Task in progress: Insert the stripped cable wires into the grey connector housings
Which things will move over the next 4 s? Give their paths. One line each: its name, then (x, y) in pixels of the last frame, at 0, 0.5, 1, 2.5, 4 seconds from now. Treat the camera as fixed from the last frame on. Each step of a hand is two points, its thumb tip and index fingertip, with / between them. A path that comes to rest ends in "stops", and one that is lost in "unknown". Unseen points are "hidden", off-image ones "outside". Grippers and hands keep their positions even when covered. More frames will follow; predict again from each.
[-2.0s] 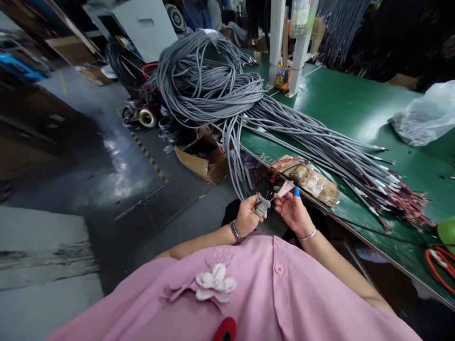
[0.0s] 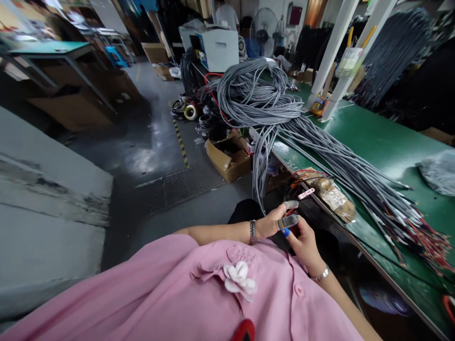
grey cable with stripped coloured wires: (288, 214) (281, 213) (289, 216) (284, 207) (292, 205)
left hand: (296, 219)/(300, 205) (278, 203)/(290, 205) (291, 222)/(289, 220) (287, 209)/(283, 214) (293, 204)/(290, 207)
right hand: (284, 231)/(286, 222) (280, 228)/(282, 219) (297, 215)/(296, 214) (293, 209)/(293, 211) (310, 194)/(306, 200)

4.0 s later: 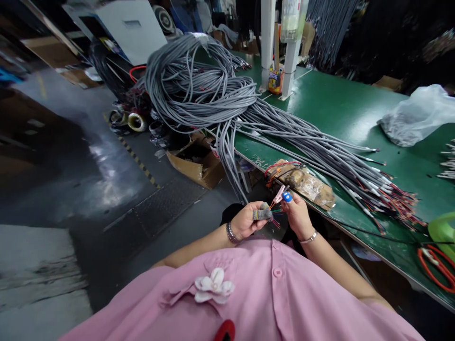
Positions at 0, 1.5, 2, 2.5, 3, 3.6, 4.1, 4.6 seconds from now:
grey cable with stripped coloured wires: (269, 213) (268, 213) (268, 214) (264, 217) (265, 212) (266, 212) (265, 220) (268, 226)
left hand: (269, 213)/(267, 214) (271, 211)/(268, 215) (272, 211)/(268, 217) (267, 216)/(262, 220) (268, 212)/(265, 215) (269, 212)/(266, 215) (268, 221)/(264, 226) (272, 227)/(266, 231)
right hand: (285, 194)/(283, 200) (289, 191)/(279, 194) (287, 190)/(279, 190) (290, 189)/(280, 197) (286, 191)/(281, 194) (287, 191)/(282, 193) (284, 204)/(275, 212) (277, 216)/(279, 219)

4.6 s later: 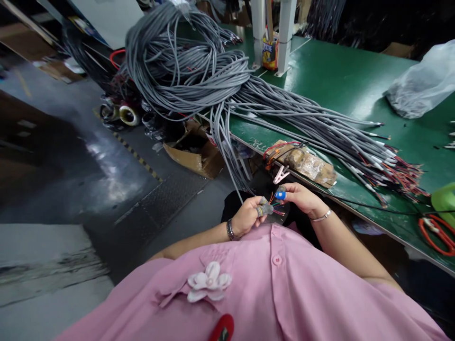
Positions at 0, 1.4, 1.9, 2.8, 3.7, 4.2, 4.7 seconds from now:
grey cable with stripped coloured wires: (269, 207) (264, 201) (260, 197) (266, 191) (264, 193) (265, 192) (267, 202)
left hand: (273, 207)/(267, 212) (268, 201)/(266, 207) (263, 195)/(262, 199) (269, 191)/(269, 194) (269, 192)/(268, 197) (270, 190)/(268, 196) (273, 203)/(269, 209)
right hand: (278, 196)/(279, 199) (272, 197)/(275, 199) (288, 181)/(278, 188) (290, 168)/(279, 174) (291, 169)/(279, 175) (290, 168)/(280, 175) (279, 196)/(279, 199)

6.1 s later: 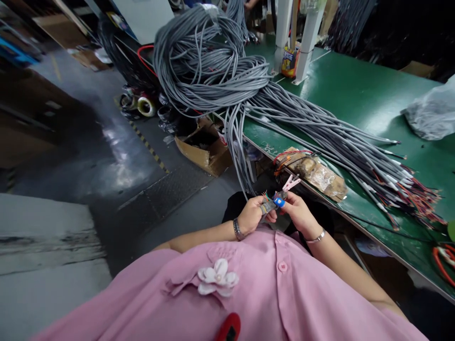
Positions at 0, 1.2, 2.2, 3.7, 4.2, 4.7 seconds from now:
left hand: (275, 203)/(273, 209) (273, 200)/(272, 206) (276, 204)/(275, 209) (275, 210)/(273, 216) (278, 214)/(273, 219) (271, 208)/(269, 213)
right hand: (277, 201)/(277, 200) (277, 197)/(279, 201) (275, 197)/(279, 201) (279, 203)/(280, 194) (275, 204)/(276, 197) (290, 196)/(283, 197)

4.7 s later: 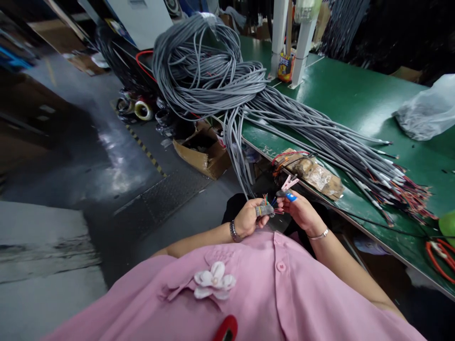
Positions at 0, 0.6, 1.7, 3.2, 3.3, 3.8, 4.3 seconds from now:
grey cable with stripped coloured wires: (267, 207) (274, 194) (272, 197) (270, 194) stops
left hand: (270, 207)/(269, 212) (277, 196)/(278, 199) (277, 197)/(277, 202) (277, 193)/(274, 199) (277, 193)/(275, 200) (273, 195)/(271, 201) (278, 193)/(274, 198)
right hand: (289, 195)/(282, 196) (299, 177)/(288, 184) (300, 177)/(288, 183) (297, 177)/(288, 182) (296, 177)/(288, 182) (302, 178)/(287, 182) (299, 180)/(291, 187)

